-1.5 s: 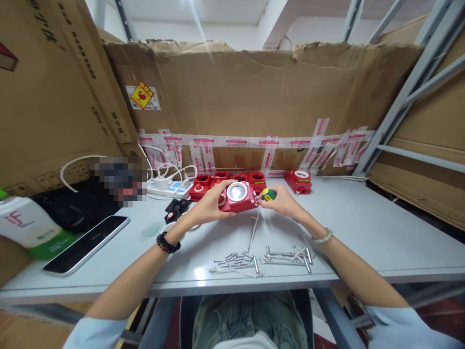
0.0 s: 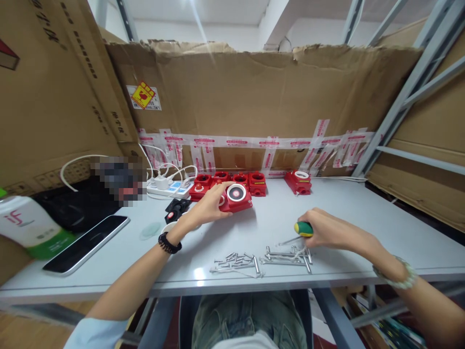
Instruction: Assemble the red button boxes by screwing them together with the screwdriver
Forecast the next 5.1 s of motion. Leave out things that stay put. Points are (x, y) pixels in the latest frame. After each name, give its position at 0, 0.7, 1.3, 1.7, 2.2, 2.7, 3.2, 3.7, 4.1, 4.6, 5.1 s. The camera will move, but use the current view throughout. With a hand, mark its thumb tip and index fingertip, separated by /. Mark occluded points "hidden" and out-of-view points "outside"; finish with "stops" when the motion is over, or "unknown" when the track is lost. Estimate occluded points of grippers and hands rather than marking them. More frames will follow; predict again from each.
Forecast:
red button box with white ring: (235, 199) (240, 220) stops
green and yellow screwdriver: (305, 230) (293, 189) (270, 190) (265, 189) (264, 191) (263, 188) (259, 190) (266, 190) (263, 189) (258, 187) (260, 186)
left hand: (232, 213)/(237, 185) (240, 236)/(248, 203) (249, 231)/(253, 203) (249, 230)/(253, 204) (249, 231)/(253, 204) (249, 230)/(252, 204) (264, 215)/(261, 218) (263, 212)/(258, 213) (264, 212)/(258, 212) (262, 212)/(258, 207) (255, 221)/(254, 221)
right hand: (311, 240)/(314, 235) (276, 180)/(281, 182) (263, 168)/(271, 180) (256, 173)/(263, 184) (251, 186)/(258, 180) (256, 187)/(254, 163) (251, 187)/(250, 176) (248, 186)/(253, 176) (247, 186)/(252, 179) (248, 189)/(253, 180) (252, 185)/(252, 177)

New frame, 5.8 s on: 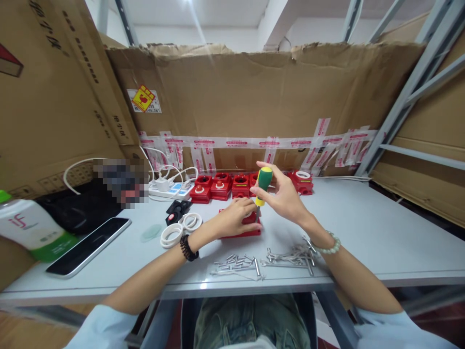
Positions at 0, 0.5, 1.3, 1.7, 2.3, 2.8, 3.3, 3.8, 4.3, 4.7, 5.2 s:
green and yellow screwdriver: (263, 186) (257, 186) (258, 187) (259, 185) (272, 176) (268, 178) (260, 181) (260, 180) (254, 180) stops
left hand: (261, 225)/(256, 219) (258, 221)/(259, 218) (258, 222)/(254, 220) (261, 224)/(253, 220) (255, 233)/(246, 230) (253, 247)/(246, 240) (249, 234)/(248, 206) stops
right hand: (251, 188)/(255, 164) (251, 193)/(249, 170) (251, 190)/(252, 179) (254, 187)/(255, 172) (265, 175)/(270, 164) (261, 177)/(267, 162) (256, 182)/(261, 161) (255, 182)/(261, 161) (245, 178)/(252, 164) (247, 181)/(244, 165) (249, 182)/(248, 160)

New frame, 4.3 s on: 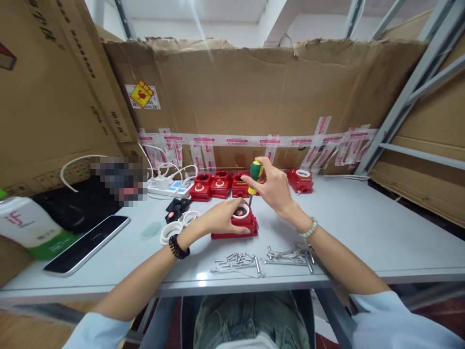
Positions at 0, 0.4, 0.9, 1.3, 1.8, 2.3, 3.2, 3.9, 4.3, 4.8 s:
left hand: (249, 232)/(248, 206) (248, 232)/(248, 206) (249, 229)/(249, 204) (255, 199)/(254, 202) (256, 200)/(257, 195) (260, 201)/(251, 200) (257, 198)/(256, 199) (257, 199)/(253, 198) (257, 198)/(254, 196) (256, 198)/(250, 196)
right hand: (246, 176)/(253, 162) (247, 179)/(245, 163) (250, 180)/(249, 158) (250, 178)/(249, 162) (247, 176)/(248, 164) (245, 178)/(249, 169) (246, 175)/(249, 168) (244, 177)/(250, 173) (245, 177)/(248, 174) (242, 180)/(252, 177)

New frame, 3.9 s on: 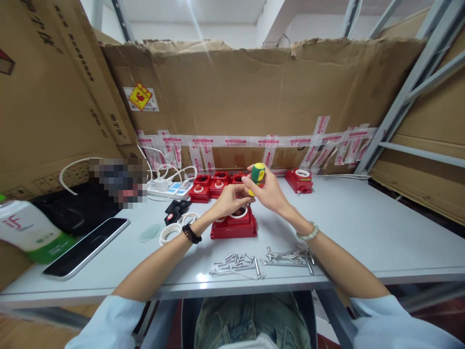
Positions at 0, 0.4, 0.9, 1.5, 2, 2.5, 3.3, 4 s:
left hand: (257, 199)/(252, 199) (256, 198)/(253, 196) (255, 199)/(249, 197) (256, 200)/(255, 197) (257, 199)/(253, 199) (256, 198)/(249, 198) (252, 196)/(251, 199) (249, 211)/(250, 202)

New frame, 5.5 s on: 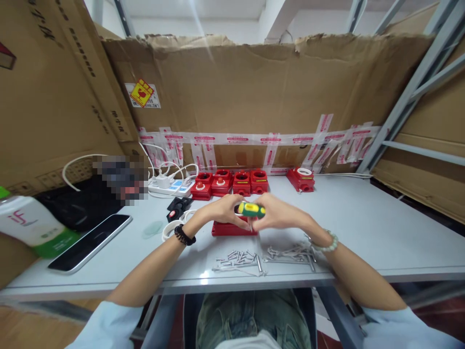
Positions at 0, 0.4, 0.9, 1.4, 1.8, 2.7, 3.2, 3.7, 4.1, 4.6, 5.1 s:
red button box with white ring: (235, 219) (235, 217) (233, 218) (260, 221) stops
green and yellow screwdriver: (252, 210) (242, 243) (278, 181) (261, 192) (259, 192) (241, 196) (246, 193) (245, 193) (245, 191) (251, 191) (238, 194)
left hand: (246, 226)/(247, 208) (244, 225)/(246, 207) (227, 229)/(230, 205) (259, 237)/(253, 213) (258, 235)/(252, 216) (256, 234)/(254, 220) (249, 219)/(252, 219) (251, 220)/(247, 221) (251, 220)/(252, 218) (253, 223)/(243, 220) (254, 222)/(243, 222)
right hand: (255, 226)/(256, 222) (248, 254)/(255, 244) (263, 171)/(275, 185) (252, 183)/(259, 178) (251, 183)/(258, 179) (229, 188)/(237, 187) (240, 189)/(240, 181) (232, 196)/(240, 181) (237, 193)/(233, 173) (237, 194)/(242, 177) (234, 204)/(234, 189)

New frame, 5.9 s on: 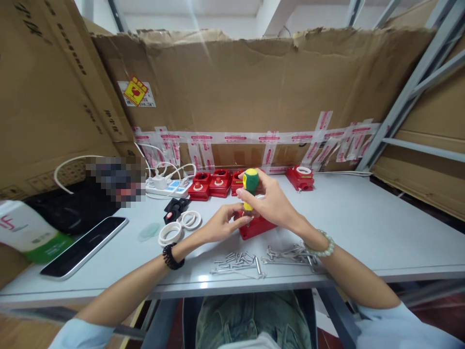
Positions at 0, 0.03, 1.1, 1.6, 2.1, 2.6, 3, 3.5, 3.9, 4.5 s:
green and yellow screwdriver: (249, 190) (249, 190) (244, 190) (254, 191) (254, 190) (273, 173) (265, 178) (247, 179) (247, 179) (240, 180)
left hand: (254, 220)/(254, 218) (253, 219)/(255, 220) (254, 218)/(246, 216) (255, 225)/(249, 220) (252, 224)/(244, 227) (251, 239)/(246, 239) (250, 252)/(245, 247) (254, 230)/(246, 211) (255, 231)/(244, 219) (254, 231)/(243, 219)
right hand: (238, 191)/(242, 184) (238, 191)/(242, 185) (238, 197)/(239, 185) (240, 191)/(243, 184) (242, 191)/(247, 176) (262, 168)/(269, 152) (255, 174)/(261, 158) (237, 174)/(244, 164) (238, 173)/(245, 165) (236, 181)/(229, 157)

